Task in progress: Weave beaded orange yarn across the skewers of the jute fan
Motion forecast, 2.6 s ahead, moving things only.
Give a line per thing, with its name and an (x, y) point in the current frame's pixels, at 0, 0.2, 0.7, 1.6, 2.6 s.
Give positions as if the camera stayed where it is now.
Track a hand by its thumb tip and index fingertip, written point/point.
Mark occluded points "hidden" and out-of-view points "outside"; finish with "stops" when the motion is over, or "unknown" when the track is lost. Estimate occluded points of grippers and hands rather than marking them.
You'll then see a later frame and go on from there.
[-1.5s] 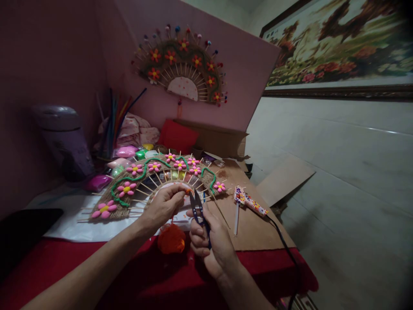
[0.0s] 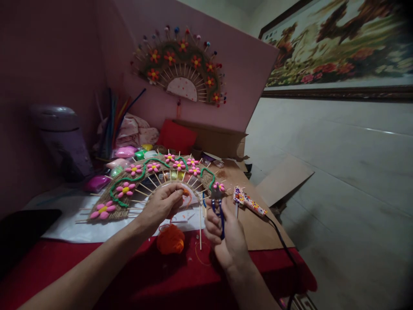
dark blue thread snips: (217, 208) (200, 215) stops
right hand: (223, 194)/(210, 202) (205, 203)/(192, 214) (199, 205)/(188, 213) (198, 205)/(189, 213) (201, 203)/(189, 214)

